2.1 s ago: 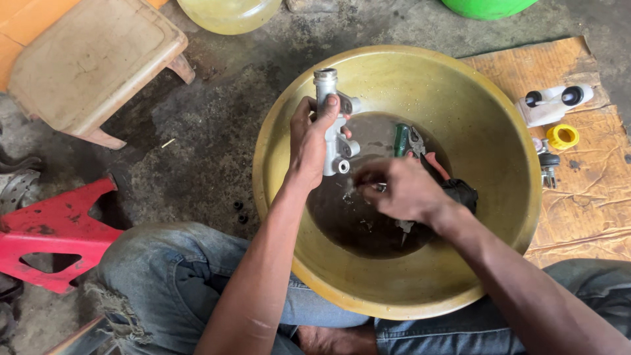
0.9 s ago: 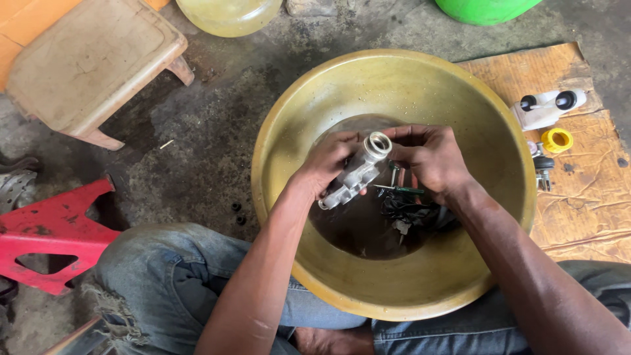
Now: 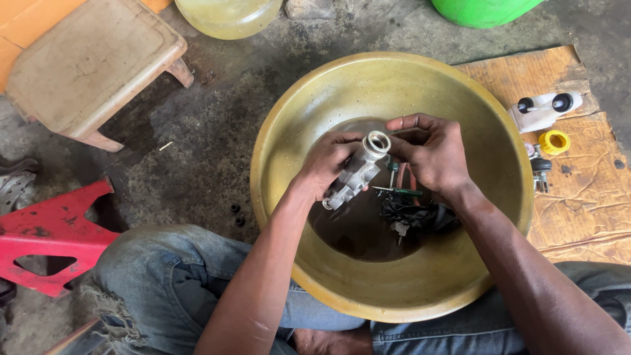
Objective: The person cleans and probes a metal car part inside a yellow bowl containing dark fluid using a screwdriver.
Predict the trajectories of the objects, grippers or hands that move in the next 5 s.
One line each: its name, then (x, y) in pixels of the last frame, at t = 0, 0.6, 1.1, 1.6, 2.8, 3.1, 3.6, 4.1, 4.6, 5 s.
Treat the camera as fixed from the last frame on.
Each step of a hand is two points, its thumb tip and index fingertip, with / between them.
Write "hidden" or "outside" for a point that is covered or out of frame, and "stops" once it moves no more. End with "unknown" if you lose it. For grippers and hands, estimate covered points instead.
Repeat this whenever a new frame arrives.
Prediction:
left hand: (367, 146)/(374, 148) (366, 150)/(370, 156) (366, 156)/(371, 158) (365, 154)/(373, 152) (370, 149)/(379, 151) (370, 143)/(370, 147) (372, 145)/(378, 140) stops
right hand: (388, 143)/(390, 130) (387, 152)/(381, 141) (383, 154)/(379, 147) (381, 156)/(380, 155) (386, 148)/(384, 141) (392, 141)/(382, 139) (386, 139)/(386, 137) (385, 144)/(384, 138) (387, 152)/(383, 144) (386, 151)/(385, 136)

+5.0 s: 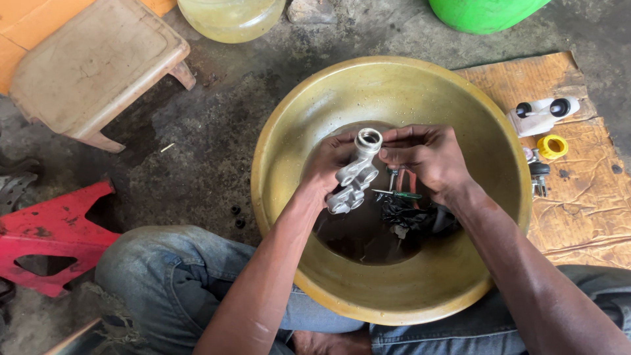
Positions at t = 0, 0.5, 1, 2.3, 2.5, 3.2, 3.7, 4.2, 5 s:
silver metal master cylinder: (357, 173) (354, 167) (348, 173) (334, 144) (345, 145) (344, 139) (345, 137) (343, 134) (330, 142)
left hand: (366, 145)/(374, 141) (356, 146)/(367, 151) (362, 151)/(370, 151) (307, 113)/(337, 123) (327, 111)/(356, 127) (357, 119)/(355, 128) (361, 124)/(345, 117) (356, 126)/(350, 121) (334, 125)/(330, 124)
right hand: (385, 154)/(383, 139) (377, 153)/(373, 140) (384, 145)/(377, 145) (354, 199)/(352, 190) (361, 192)/(358, 186) (365, 195)/(361, 184) (365, 193)/(364, 187) (360, 187)/(362, 185) (377, 178)/(377, 171)

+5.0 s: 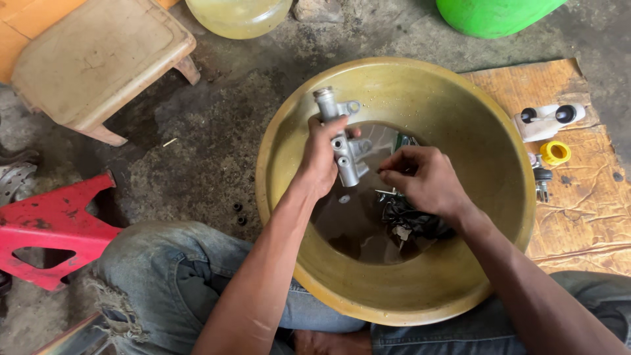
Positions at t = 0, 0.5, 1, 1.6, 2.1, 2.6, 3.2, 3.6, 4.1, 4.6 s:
silver metal master cylinder: (338, 138) (353, 137) (357, 133) (356, 138) (348, 146) (348, 159) (356, 162) (340, 145) (345, 151) (358, 147)
green-handled screwdriver: (392, 193) (392, 193) (392, 193) (392, 193) (392, 193) (392, 193) (395, 194) (397, 195) (398, 195) (410, 154)
left hand: (343, 120)/(339, 120) (367, 128)/(352, 116) (376, 132)/(357, 119) (374, 134)/(356, 127) (344, 122)/(355, 126) (344, 127)/(362, 139) (363, 125)/(362, 153) (337, 121)/(346, 126) (329, 108)/(348, 123) (355, 145)/(357, 118)
right hand: (384, 175)/(385, 168) (373, 162)/(377, 154) (379, 157)/(377, 156) (376, 167)/(375, 161) (385, 171)/(383, 166) (394, 163)/(392, 154) (383, 157)/(384, 160) (373, 207)/(371, 198) (401, 208)/(394, 185) (403, 158)/(401, 157)

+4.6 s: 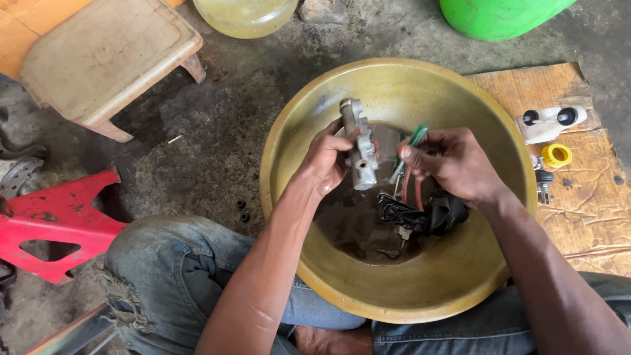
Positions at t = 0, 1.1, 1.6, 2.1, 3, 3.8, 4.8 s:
silver metal master cylinder: (359, 144) (339, 113) (342, 120) (346, 122) (329, 120) (343, 125) (343, 129)
green-handled screwdriver: (410, 150) (383, 165) (380, 165) (390, 157) (414, 141) (418, 147) (406, 147)
black rag: (426, 213) (426, 213) (426, 213) (426, 213) (426, 213) (420, 184) (406, 177)
left hand: (356, 142)/(357, 115) (350, 120)/(336, 97) (357, 133)/(352, 120) (362, 131)/(359, 125) (347, 125)/(345, 118) (361, 135)/(363, 123) (362, 132)/(357, 124)
right hand: (403, 155)/(401, 154) (367, 168)/(365, 160) (397, 185)/(377, 166) (396, 170)/(378, 162) (403, 157)/(399, 149) (408, 164)/(405, 161) (406, 159)/(395, 148)

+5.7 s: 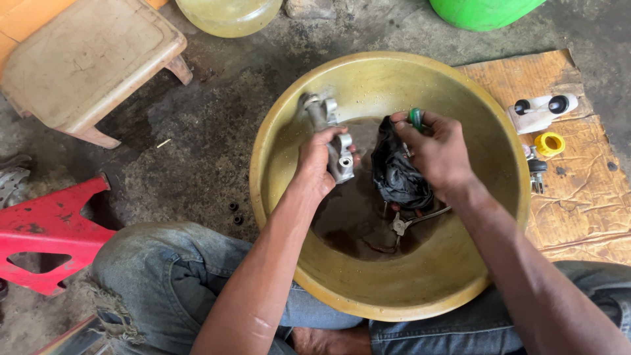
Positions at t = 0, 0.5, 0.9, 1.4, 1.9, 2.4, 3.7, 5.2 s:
silver metal master cylinder: (329, 138) (335, 133) (338, 136) (327, 134) (334, 136) (336, 135) (323, 133) (354, 124)
green-handled screwdriver: (415, 121) (379, 143) (373, 146) (389, 159) (403, 127) (358, 167) (386, 167) hidden
black rag: (396, 170) (379, 179) (381, 183) (375, 178) (393, 172) (348, 173) (363, 182) (383, 167)
left hand: (341, 131)/(343, 132) (347, 126)/(346, 125) (349, 129)/(356, 132) (336, 126)/(339, 128) (344, 130)/(345, 130) (346, 137)/(357, 139) (336, 140)/(338, 123) (359, 143)/(363, 123)
right hand: (399, 128)/(392, 124) (368, 151)/(365, 140) (368, 155)/(361, 147) (380, 181)/(383, 155) (392, 131)/(392, 139) (350, 181)/(337, 165) (368, 166)/(366, 158) (368, 162)/(366, 157)

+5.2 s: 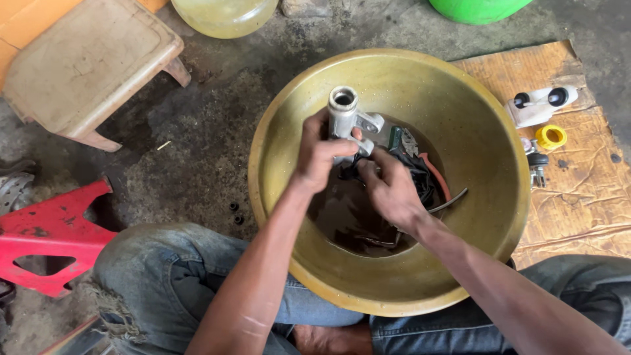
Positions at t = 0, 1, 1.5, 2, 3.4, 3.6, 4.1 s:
silver metal master cylinder: (348, 124) (347, 144) (356, 123) (347, 187) (365, 167) (340, 165) (343, 150)
black rag: (380, 167) (363, 165) (368, 153) (375, 163) (389, 155) (380, 173) (368, 167)
left hand: (354, 143)/(358, 124) (349, 126)/(369, 110) (338, 126)/(339, 101) (341, 111)/(356, 113) (331, 152)/(346, 126) (324, 140)/(348, 147) (337, 126)/(348, 124)
right hand: (364, 162)/(363, 157) (374, 151)/(379, 163) (365, 168)/(373, 169) (362, 165)/(362, 164) (365, 163)/(372, 156) (375, 147)/(378, 153) (366, 153)/(373, 165)

